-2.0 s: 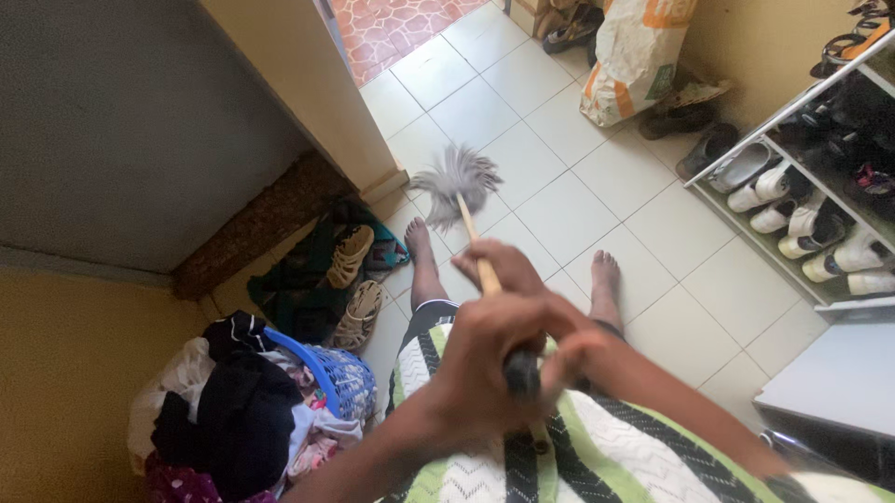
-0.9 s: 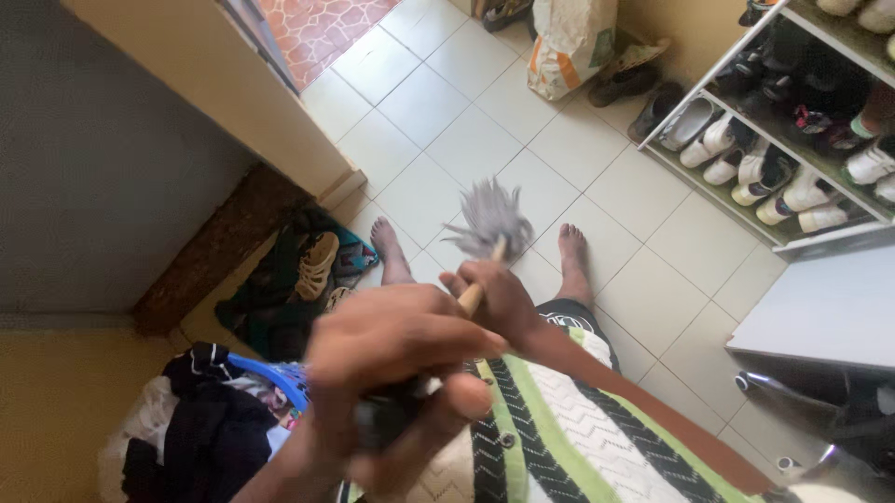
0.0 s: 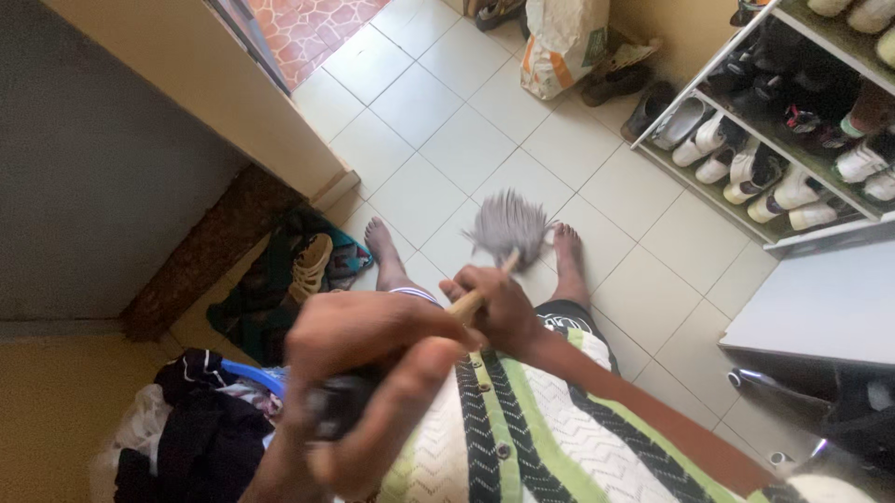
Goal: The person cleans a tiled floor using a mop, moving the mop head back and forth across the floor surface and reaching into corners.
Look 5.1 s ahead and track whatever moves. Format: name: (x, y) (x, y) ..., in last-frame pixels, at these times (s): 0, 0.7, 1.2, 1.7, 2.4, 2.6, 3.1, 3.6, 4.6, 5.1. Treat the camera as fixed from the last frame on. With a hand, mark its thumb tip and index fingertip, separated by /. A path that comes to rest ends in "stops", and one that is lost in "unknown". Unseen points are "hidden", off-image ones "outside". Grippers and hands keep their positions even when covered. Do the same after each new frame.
string mop with wooden handle: (509, 261) (538, 212) (511, 224) (542, 176) (442, 228) (457, 242) (442, 178) (421, 221) (411, 203) (371, 27)
left hand: (444, 346)/(464, 359) (519, 301)/(493, 321) (532, 342)/(495, 372) (544, 287)/(537, 289) (448, 348)/(445, 382) (521, 406)/(463, 433) (496, 279)/(478, 287) (490, 325)/(459, 364) (469, 267)/(475, 271) (432, 82)/(435, 70)
right hand: (446, 288)/(467, 298) (487, 235)/(499, 241) (470, 248)/(483, 251) (510, 205)/(524, 206) (401, 280)/(426, 280) (424, 284)/(453, 295) (436, 227)/(443, 217) (412, 260)/(432, 265) (402, 271)/(435, 271) (406, 111)/(403, 75)

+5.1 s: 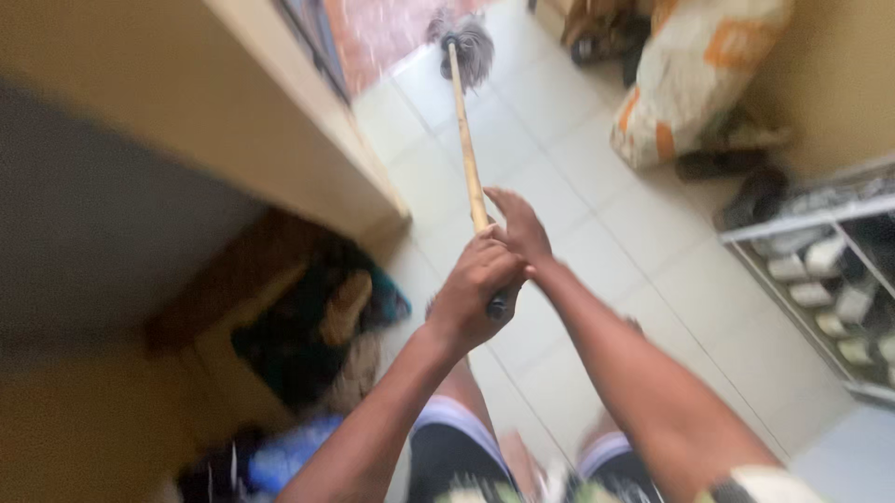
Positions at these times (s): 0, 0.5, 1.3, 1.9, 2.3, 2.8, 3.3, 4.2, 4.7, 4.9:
string mop with wooden handle: (468, 156) (496, 107) (428, 54) (420, 86) (403, 98) (432, 6) (473, 102) (494, 60) (480, 29) (483, 55)
left hand: (527, 276)/(535, 272) (614, 280)/(594, 280) (497, 136)/(494, 134) (575, 116)/(533, 138) (511, 126)/(491, 143) (583, 113)/(566, 100) (569, 163)/(540, 167) (544, 69)/(525, 110) (524, 52)/(513, 70) (537, 44)/(529, 63)
right hand: (480, 222)/(487, 184) (475, 162)/(490, 154) (457, 148)/(464, 111) (422, 163)/(431, 153) (405, 151)/(426, 151) (440, 115)/(450, 84) (468, 157)/(482, 167) (462, 131)/(472, 136) (454, 108)/(461, 102) (455, 133)/(464, 136)

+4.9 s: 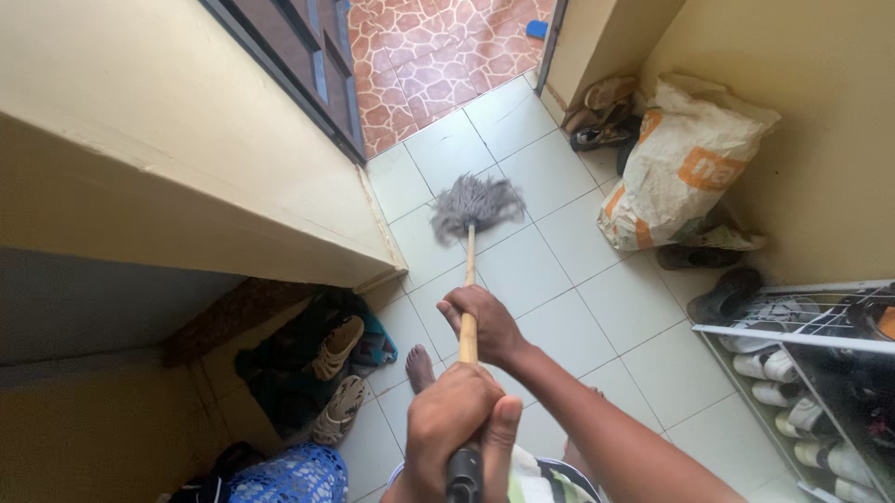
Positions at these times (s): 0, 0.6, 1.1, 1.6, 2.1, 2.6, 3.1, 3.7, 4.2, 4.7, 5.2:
string mop with wooden handle: (470, 271) (472, 273) (524, 197) (488, 280) (559, 245) (583, 242) (555, 270) (596, 213) (595, 222) (592, 232) (496, 331)
left hand: (511, 389)/(499, 411) (462, 441)/(457, 449) (511, 300)/(508, 308) (470, 428)/(462, 435) (497, 342)/(509, 333) (551, 342)/(551, 354) (480, 389)/(489, 402) (582, 325)/(565, 327) (585, 347)/(576, 353) (575, 357)/(572, 361) (413, 468)/(421, 484)
right hand: (441, 303)/(451, 304) (440, 322)/(450, 312) (489, 247)/(500, 225) (443, 324)/(466, 327) (512, 271)/(520, 278) (533, 269)/(548, 275) (485, 296)/(505, 313) (544, 238)/(557, 246) (550, 252)/(560, 256) (545, 266)/(558, 271) (435, 350)/(451, 363)

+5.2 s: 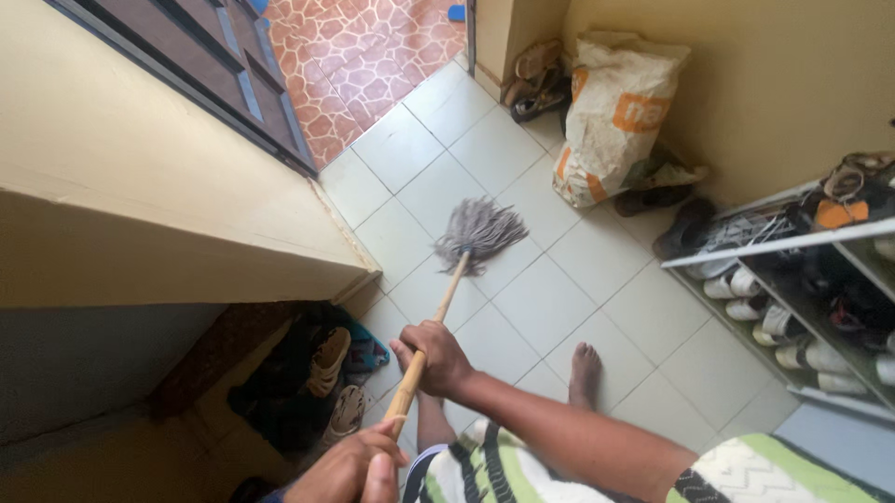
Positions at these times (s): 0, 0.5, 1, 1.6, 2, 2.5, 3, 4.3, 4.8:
string mop with wooden handle: (445, 305) (512, 224) (543, 251) (665, 359) (674, 359) outside outside outside outside
left hand: (382, 444)/(393, 456) (494, 339)/(501, 340) (525, 342)/(507, 370) outside outside outside outside outside outside
right hand: (398, 338)/(416, 346) (477, 258)/(485, 261) (494, 271)/(502, 276) (596, 354)/(603, 370) (606, 336)/(607, 352) (433, 463)/(445, 483) (562, 500)/outside outside outside

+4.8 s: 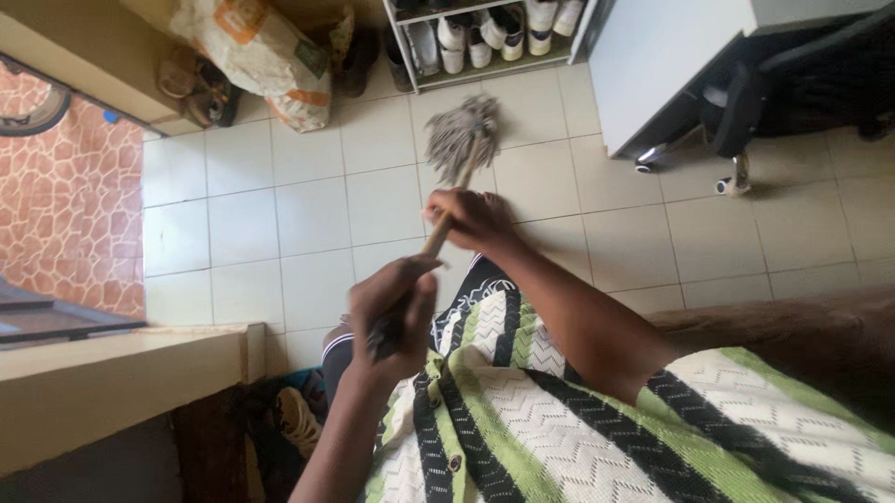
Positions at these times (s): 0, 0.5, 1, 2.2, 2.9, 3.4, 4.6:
string mop with wooden handle: (463, 179) (543, 188) (608, 84) (604, 126) (605, 104) (479, 148) (536, 209)
left hand: (425, 273)/(439, 267) (506, 294)/(494, 322) (637, 286)/(588, 312) (632, 223)/(611, 253) (560, 302)/(549, 287) (477, 269)/(467, 288) (477, 349)/(473, 365)
right hand: (426, 213)/(436, 217) (493, 214)/(496, 219) (535, 143)/(538, 151) (546, 173)/(568, 192) (552, 134)/(574, 165) (428, 193)/(447, 202) (481, 235)/(489, 246)

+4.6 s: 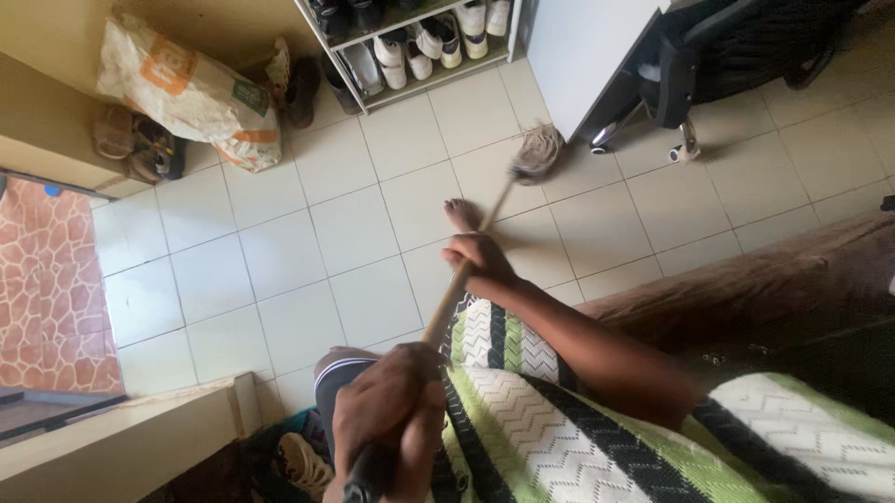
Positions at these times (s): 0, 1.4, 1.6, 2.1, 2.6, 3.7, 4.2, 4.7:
string mop with wooden handle: (488, 222) (322, 260) (250, 290) (62, 339) (260, 262) (42, 409) (218, 383) (93, 395)
left hand: (435, 388)/(435, 405) (267, 431)/(246, 474) (214, 468)/outside outside (270, 493)/outside outside outside (168, 381)/(147, 381)
right hand: (446, 252)/(456, 261) (352, 281)/(369, 281) (296, 317)/(315, 314) (149, 354)/(166, 346) (310, 269)/(324, 268) (138, 427)/(147, 417) (294, 378)/(301, 371) (161, 389)/(151, 359)

